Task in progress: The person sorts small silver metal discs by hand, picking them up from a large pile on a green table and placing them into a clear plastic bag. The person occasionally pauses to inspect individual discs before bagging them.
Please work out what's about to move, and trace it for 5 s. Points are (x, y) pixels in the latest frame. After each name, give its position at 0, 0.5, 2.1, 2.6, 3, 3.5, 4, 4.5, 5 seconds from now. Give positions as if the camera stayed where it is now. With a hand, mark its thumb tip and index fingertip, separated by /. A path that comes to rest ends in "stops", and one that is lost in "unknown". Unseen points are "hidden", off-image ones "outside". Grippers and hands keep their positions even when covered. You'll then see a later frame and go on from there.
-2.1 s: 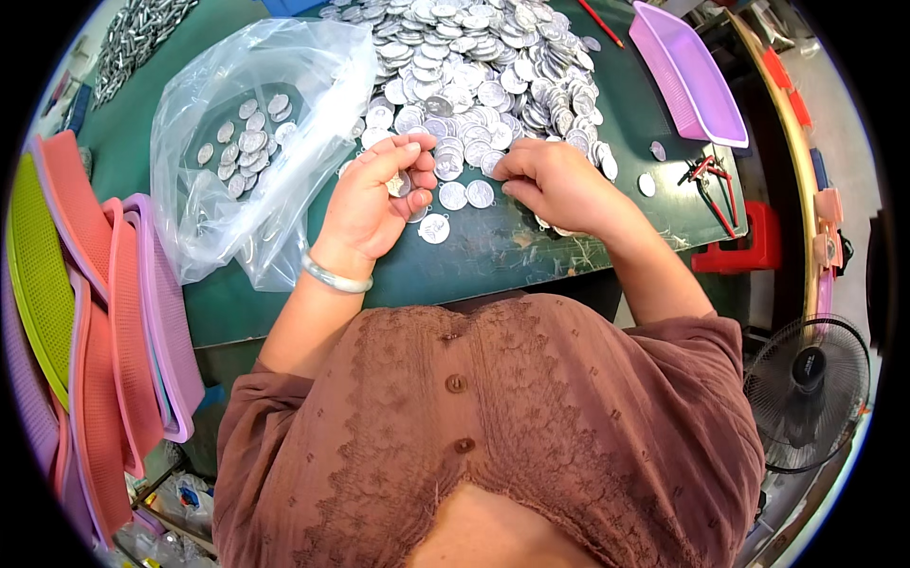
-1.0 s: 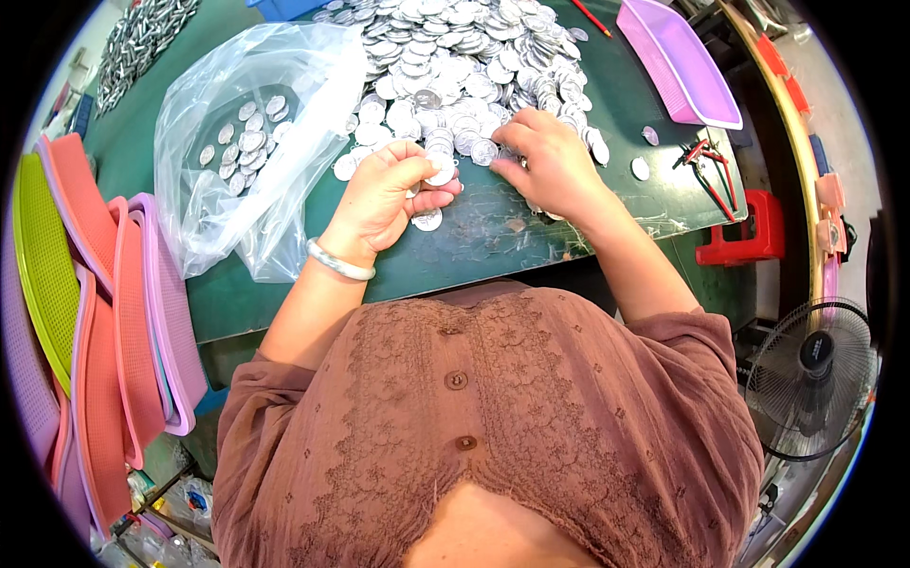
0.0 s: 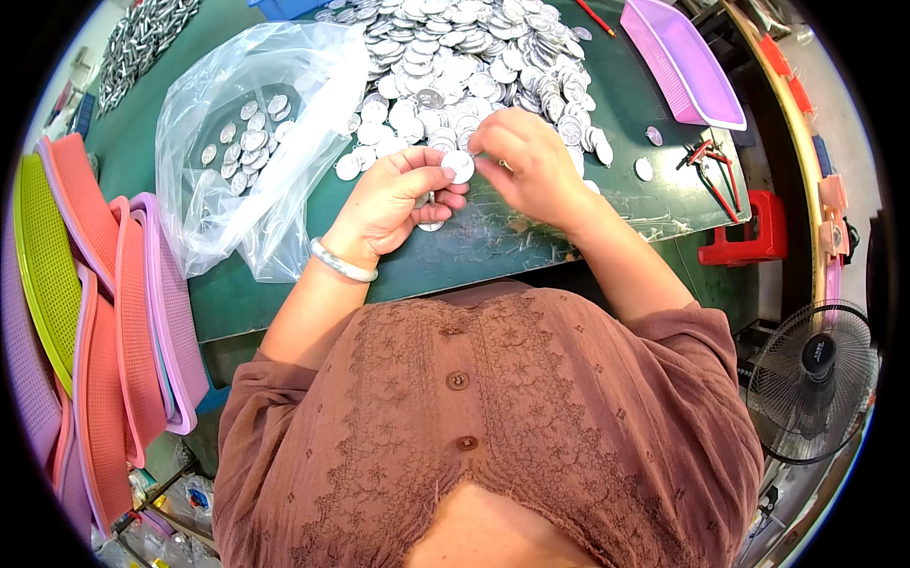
small bunch of silver discs: (442, 179) (426, 177) (421, 191) (461, 188) (494, 187) (534, 187) (536, 186) (257, 92) hidden
silver disc pendant: hidden (473, 146) (453, 162) (448, 165) (487, 176) (653, 180) (652, 182) (652, 182) (647, 175)
left hand: (446, 169)/(452, 165) (433, 163)/(443, 154) (441, 157)/(438, 156) (443, 172)/(443, 173) (477, 178)/(477, 175) (524, 132)/(556, 159) (519, 126)/(558, 153) (267, 53)/(281, 46) (285, 95)/(279, 82)
right hand: (484, 164)/(481, 150) (485, 147)/(487, 133) (466, 160)/(461, 154) (469, 179)/(463, 165) (508, 186)/(507, 177) (666, 180)/(665, 173) (666, 179)/(666, 170) (646, 188)/(656, 171) (642, 181)/(649, 165)

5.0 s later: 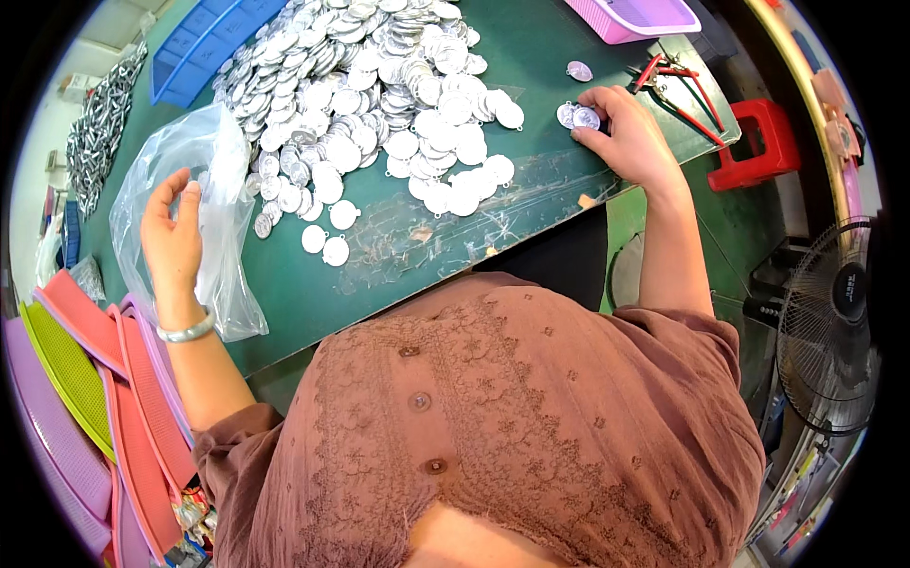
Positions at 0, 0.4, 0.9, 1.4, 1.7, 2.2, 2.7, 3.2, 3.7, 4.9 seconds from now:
silver disc pendant: (586, 119) (582, 121) (575, 117) (516, 142) (484, 154) (422, 197) (304, 318) (265, 427) (212, 463) (132, 366)
silver disc pendant: (567, 115) (567, 115) (562, 116) (496, 143) (456, 153) (387, 206) (272, 342) (254, 445) (214, 471) (134, 373)
left hand: (191, 186)/(187, 174) (358, 191)/(361, 174) (457, 195)/(462, 180) (485, 154)/(499, 148) (454, 159)/(466, 156) (404, 205)/(416, 199) (290, 327)/(292, 318) (259, 433)/(259, 427) (212, 467)/(211, 465) (132, 370)/(132, 370)
right hand: (580, 129)/(586, 107) (575, 128)/(578, 109) (572, 124)/(572, 100) (501, 163)/(515, 134) (468, 176)/(494, 162) (423, 219)/(434, 210) (305, 319)/(318, 318) (266, 429)/(276, 425) (289, 370)/(276, 372) (344, 302)/(331, 310)

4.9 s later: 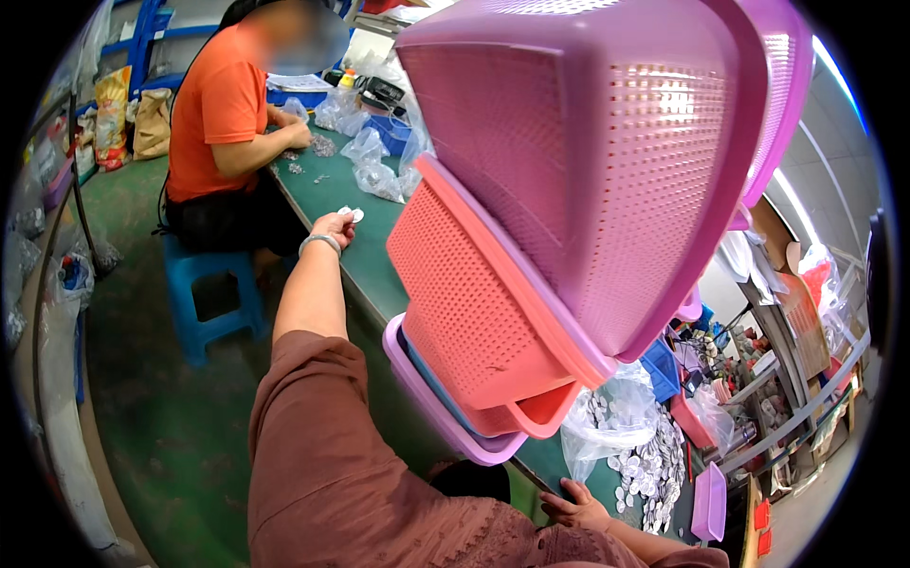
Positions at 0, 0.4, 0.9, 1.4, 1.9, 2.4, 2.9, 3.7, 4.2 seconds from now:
left hand: (350, 212)/(350, 212) (348, 210)/(346, 211) (345, 209)/(343, 211) (338, 204)/(337, 204) (337, 212)/(341, 209) (336, 214)/(343, 211) (342, 212)/(344, 210) (361, 231)/(368, 233) (367, 234)/(365, 237)

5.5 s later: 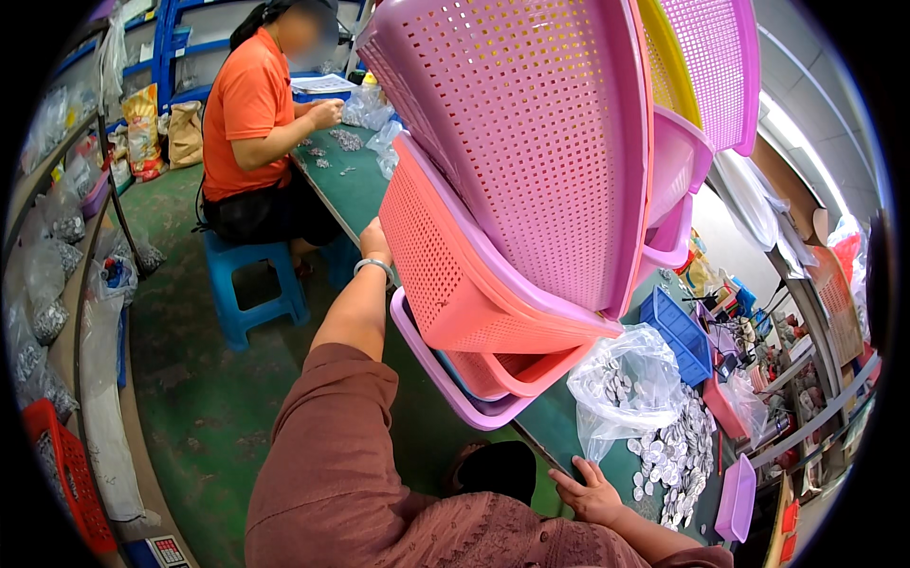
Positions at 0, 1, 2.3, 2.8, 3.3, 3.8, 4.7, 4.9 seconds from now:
left hand: (397, 219)/(391, 222) (393, 215)/(392, 221) (340, 202)/(354, 207) (304, 195)/(316, 199) (280, 203)/(285, 205) (425, 467)/(429, 471) (681, 293)/(672, 292) (700, 343)/(695, 343)

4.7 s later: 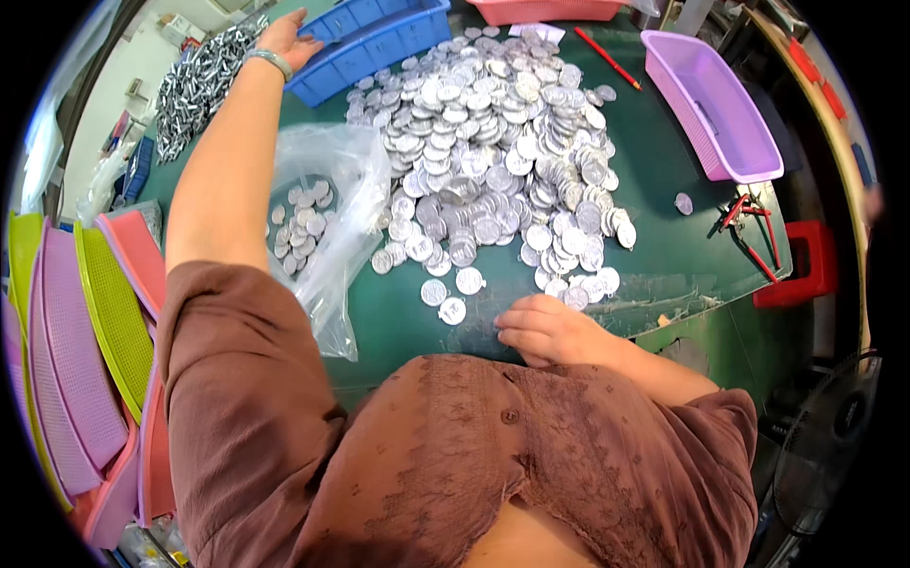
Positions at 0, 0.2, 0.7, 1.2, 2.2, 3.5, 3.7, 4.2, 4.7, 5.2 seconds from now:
silver disc pendant: hidden hidden hidden hidden (435, 272) (423, 265) (425, 267) (408, 307) (414, 305) (420, 303)
silver disc pendant: hidden hidden hidden hidden (459, 278) (459, 276) (461, 275) (443, 286) (444, 275) (433, 292)
left hand: (295, 15)/(300, 20) (326, 38)/(336, 38) (317, 292)/(320, 263) (414, 297)/(410, 259) (429, 279)/(419, 262) (410, 262)/(423, 245) (392, 253)/(423, 248) (425, 277)/(439, 279) (439, 282)/(438, 277) (434, 281)/(439, 276)
right hand: (528, 348)/(507, 333) (529, 344)/(507, 331) (511, 295)/(485, 285) (469, 299)/(449, 284) (467, 266)/(457, 257) (474, 283)/(474, 265) (474, 284)/(473, 265) (464, 290)/(456, 286) (513, 284)/(507, 268) (510, 284)/(496, 270)

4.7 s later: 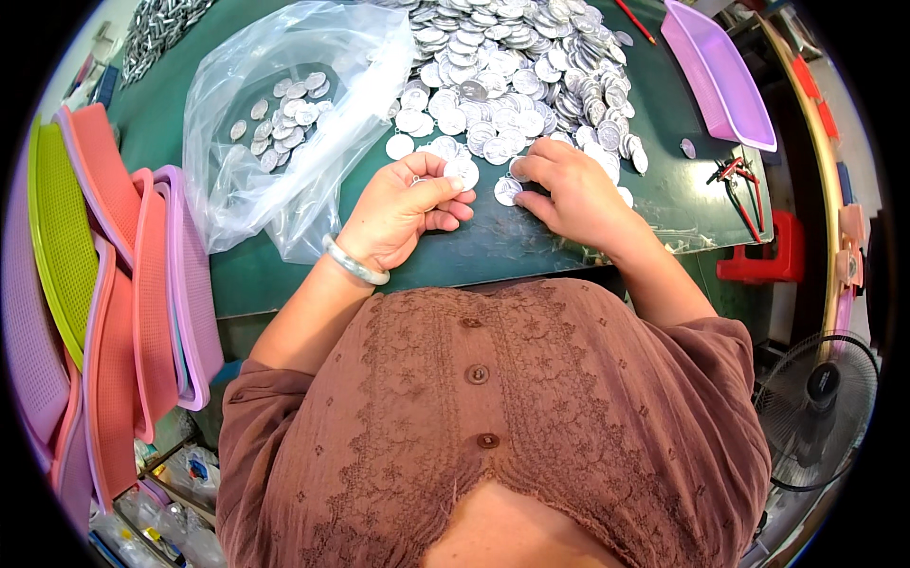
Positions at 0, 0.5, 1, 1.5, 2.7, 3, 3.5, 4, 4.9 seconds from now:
silver disc pendant: (422, 206) (430, 202) (466, 220) (478, 208) (452, 210) (464, 208) (432, 211) (249, 128) hidden
silver disc pendant: (461, 173) (447, 190) (473, 217) (481, 205) (460, 206) (476, 203) (443, 200) (248, 127) hidden
silver disc pendant: (508, 190) (506, 191) (498, 188) (500, 179) (472, 202) (482, 199) (449, 190) (249, 125) hidden
silver disc pendant: hidden hidden hidden hidden (519, 165) (514, 169) (462, 175) (250, 123) hidden
left hand: (455, 180)/(452, 175) (450, 177)/(455, 174) (484, 187)/(490, 197) (488, 177)/(495, 182) (475, 183)/(488, 173) (493, 169)/(498, 168) (444, 160)/(457, 160) (243, 97)/(253, 93) (322, 200)/(323, 181)
right hand: (528, 193)/(523, 176) (524, 194)/(511, 177) (514, 200)/(519, 195) (521, 185)/(514, 181) (529, 179)/(537, 169) (526, 160)/(518, 160) (517, 158)/(502, 163) (343, 136)/(327, 116) (376, 173)/(371, 157)

